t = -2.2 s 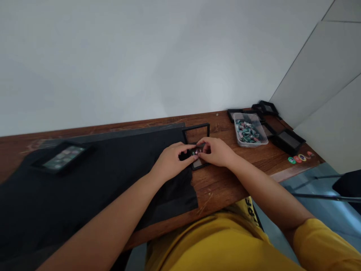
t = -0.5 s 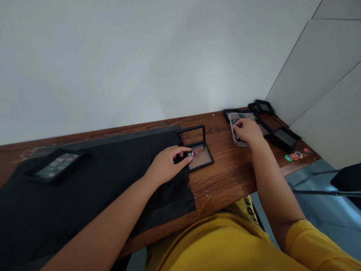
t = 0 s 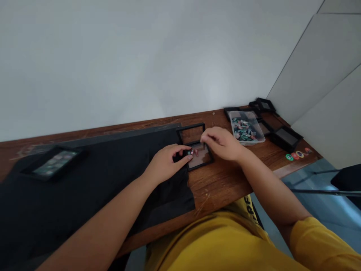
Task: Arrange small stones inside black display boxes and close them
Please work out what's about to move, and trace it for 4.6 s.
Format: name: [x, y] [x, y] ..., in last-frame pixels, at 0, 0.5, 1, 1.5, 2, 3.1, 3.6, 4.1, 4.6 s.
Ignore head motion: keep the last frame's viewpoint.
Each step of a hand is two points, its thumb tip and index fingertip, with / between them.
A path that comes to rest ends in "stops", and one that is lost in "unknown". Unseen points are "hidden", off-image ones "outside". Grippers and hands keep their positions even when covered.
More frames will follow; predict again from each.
small pinkish-brown stone: [202, 142] [200, 148] stops
right hand: [202, 138]/[202, 145] [200, 145]/[199, 148] [199, 153]/[200, 146] [201, 154]/[197, 149] [201, 154]/[197, 150] [209, 133]/[204, 131] [240, 130]/[237, 129] [240, 126]/[238, 127] [218, 128]/[220, 131]

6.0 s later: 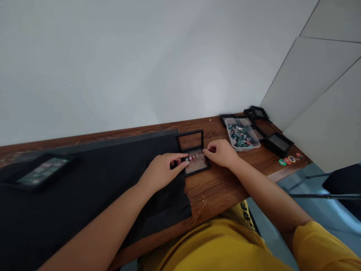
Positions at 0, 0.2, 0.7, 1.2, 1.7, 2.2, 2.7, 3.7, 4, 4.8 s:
right hand: [204, 151]/[207, 156] [205, 149]/[207, 154] [204, 158]/[208, 160] [202, 163]/[200, 157] [200, 163]/[198, 155] stops

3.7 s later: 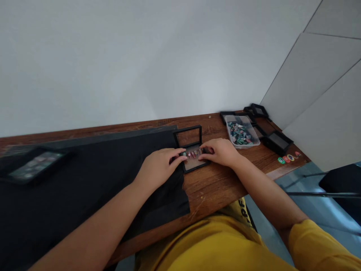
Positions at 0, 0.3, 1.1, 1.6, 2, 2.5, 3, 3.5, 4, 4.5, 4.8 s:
right hand: [197, 157]/[200, 149] [198, 159]/[200, 150] [197, 159]/[199, 150] [197, 158]/[199, 150] [199, 159]/[199, 150] [199, 159]/[199, 152] [206, 157]/[199, 150] [201, 154]/[197, 147] stops

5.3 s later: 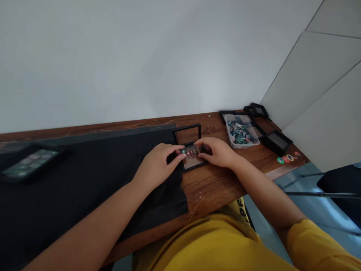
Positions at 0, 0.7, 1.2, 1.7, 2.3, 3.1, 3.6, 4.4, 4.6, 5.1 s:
small pale green stone: [183, 151] [186, 156] [186, 154] [185, 157] [186, 159] [181, 151] [184, 154] stops
left hand: [184, 153]/[185, 148] [185, 157]/[185, 157] [187, 155]/[185, 153] [189, 159]/[186, 142] [190, 164]/[185, 158] [187, 154]/[186, 145] [185, 152]/[187, 149] [184, 152]/[186, 152] [183, 152]/[185, 152] [186, 157]/[187, 153]

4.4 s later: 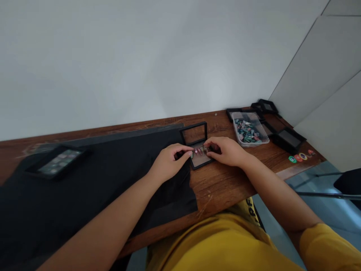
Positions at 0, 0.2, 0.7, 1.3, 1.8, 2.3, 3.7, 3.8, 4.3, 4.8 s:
left hand: [192, 151]/[194, 151] [191, 151]/[193, 151] [195, 156]/[195, 152] [194, 158]/[193, 153] [196, 157]/[192, 156] [191, 151]/[188, 151] [199, 157]/[199, 151] stops

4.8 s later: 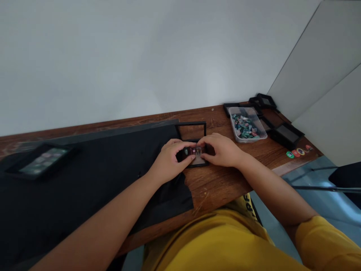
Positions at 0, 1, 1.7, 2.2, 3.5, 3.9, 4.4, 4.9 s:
small gray stone: hidden hidden hidden hidden [189, 150] [189, 152] [199, 147] [194, 159]
left hand: [193, 154]/[196, 145] [192, 153]/[193, 146] [192, 151]/[191, 145] [188, 148]/[188, 145] [188, 153]/[192, 146] [190, 154]/[193, 151] [192, 158]/[190, 155] [189, 163]/[186, 160]
right hand: [203, 154]/[198, 147] [201, 151]/[196, 144] [255, 123]/[249, 116] [242, 132]/[241, 131] [186, 156]/[188, 155] [188, 156]/[190, 153] [196, 145]/[199, 144] [197, 158]/[195, 161]

